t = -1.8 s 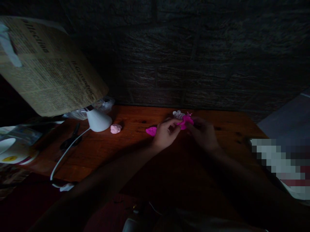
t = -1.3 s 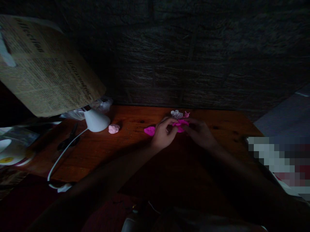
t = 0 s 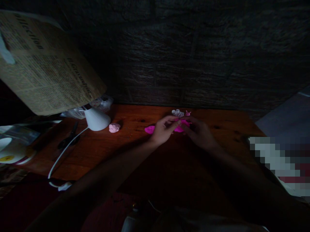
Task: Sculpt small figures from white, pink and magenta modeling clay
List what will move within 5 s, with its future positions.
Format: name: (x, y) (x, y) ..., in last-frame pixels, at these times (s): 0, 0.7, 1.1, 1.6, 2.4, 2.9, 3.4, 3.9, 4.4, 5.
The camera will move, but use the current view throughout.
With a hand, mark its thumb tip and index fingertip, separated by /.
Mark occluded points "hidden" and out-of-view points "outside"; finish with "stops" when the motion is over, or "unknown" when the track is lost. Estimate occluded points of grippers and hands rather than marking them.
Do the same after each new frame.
left hand: (180, 122)/(179, 120) (181, 123)/(182, 120) (180, 123)/(181, 121) (180, 122)/(179, 121) (180, 124)/(182, 121) (181, 126)/(182, 124) (181, 124)/(179, 125) (181, 126)/(182, 131) (180, 127)/(180, 132) (179, 119)/(172, 133)
right hand: (179, 124)/(177, 121) (180, 125)/(178, 123) (179, 125)/(177, 122) (179, 122)/(178, 121) (180, 124)/(179, 123) (181, 122)/(178, 121) (180, 123)/(178, 124) (182, 122)/(179, 122) (180, 122)/(187, 138) (181, 122)/(189, 137)

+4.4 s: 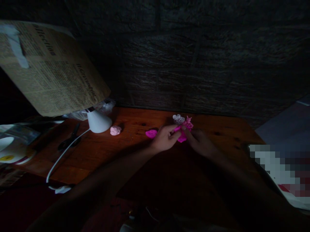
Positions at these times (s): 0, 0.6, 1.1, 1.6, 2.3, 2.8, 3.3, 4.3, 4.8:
flattened magenta clay piece: (183, 133) (183, 132) (184, 130) (186, 125) (184, 127) (183, 130) (182, 133) stops
left hand: (181, 132)/(181, 137) (180, 124)/(172, 137) (181, 129)/(183, 135) (185, 131)/(183, 135) (180, 128)/(181, 125) (180, 129)/(181, 127) (181, 131)/(182, 130) (179, 129)/(180, 129) (179, 131)/(182, 129)
right hand: (181, 128)/(187, 143) (183, 128)/(190, 142) (182, 127)/(184, 137) (185, 125)/(184, 131) (185, 125)/(183, 124) (184, 128)/(180, 127) (184, 132)/(179, 129) (183, 130)/(181, 124) (183, 131)/(179, 126)

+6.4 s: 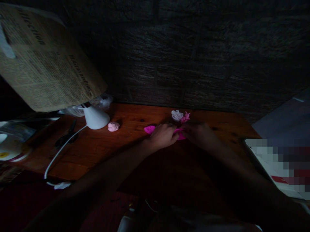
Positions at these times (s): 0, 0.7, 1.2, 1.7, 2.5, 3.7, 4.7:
left hand: (177, 133)/(175, 132) (176, 132)/(174, 135) (179, 132)/(177, 133) (177, 130)/(178, 130) (177, 129)/(175, 131) (180, 130)/(180, 129) (175, 129)/(179, 129)
right hand: (182, 131)/(180, 131) (182, 132)/(176, 132) (182, 130)/(178, 128) (181, 128)/(177, 129) (180, 129)/(177, 129) (183, 130)/(178, 127) (179, 130)/(178, 124)

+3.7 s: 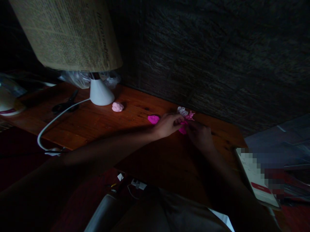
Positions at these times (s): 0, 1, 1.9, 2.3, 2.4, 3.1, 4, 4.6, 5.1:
left hand: (183, 125)/(184, 124) (179, 123)/(182, 125) (179, 124)/(177, 127) (181, 124)/(180, 125) (180, 125)/(177, 126) (182, 129)/(176, 130) (178, 127)/(178, 128) (180, 127)/(176, 128) (181, 129)/(178, 129)
right hand: (185, 126)/(182, 122) (182, 125)/(182, 119) (183, 126)/(181, 121) (185, 123)/(182, 122) (185, 124)/(182, 122) (183, 128)/(180, 128) stops

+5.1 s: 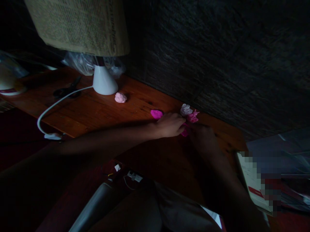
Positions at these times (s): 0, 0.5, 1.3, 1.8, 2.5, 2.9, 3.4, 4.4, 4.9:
flattened magenta clay piece: (185, 130) (184, 128) (185, 124) (185, 124) (188, 120) (189, 124) (189, 133) (191, 138) (190, 136)
left hand: (184, 126)/(181, 126) (182, 125)/(178, 125) (186, 124)/(178, 126) (185, 124)/(178, 130) (186, 121)/(189, 119) (187, 123)/(184, 127) (190, 124)/(186, 126) (191, 135)/(190, 136) (188, 143)/(184, 141)
right hand: (188, 128)/(183, 128) (187, 126)/(182, 123) (189, 123)/(187, 119) (187, 123)/(185, 127) (186, 122)/(185, 120) (187, 123)/(186, 118) (185, 133)/(185, 132) (187, 136)/(190, 140) (186, 137)/(191, 139)

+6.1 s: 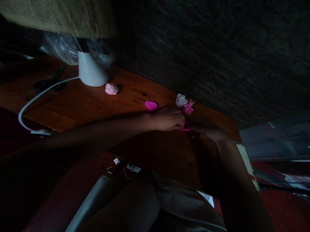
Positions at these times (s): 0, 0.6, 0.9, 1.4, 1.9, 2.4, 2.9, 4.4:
right hand: (183, 126)/(185, 130) (180, 127)/(184, 129) (180, 127)/(181, 125) (182, 127)/(185, 127) (183, 130)/(188, 128) (190, 121)/(188, 122) (190, 130)/(185, 129) (189, 127)/(184, 127)

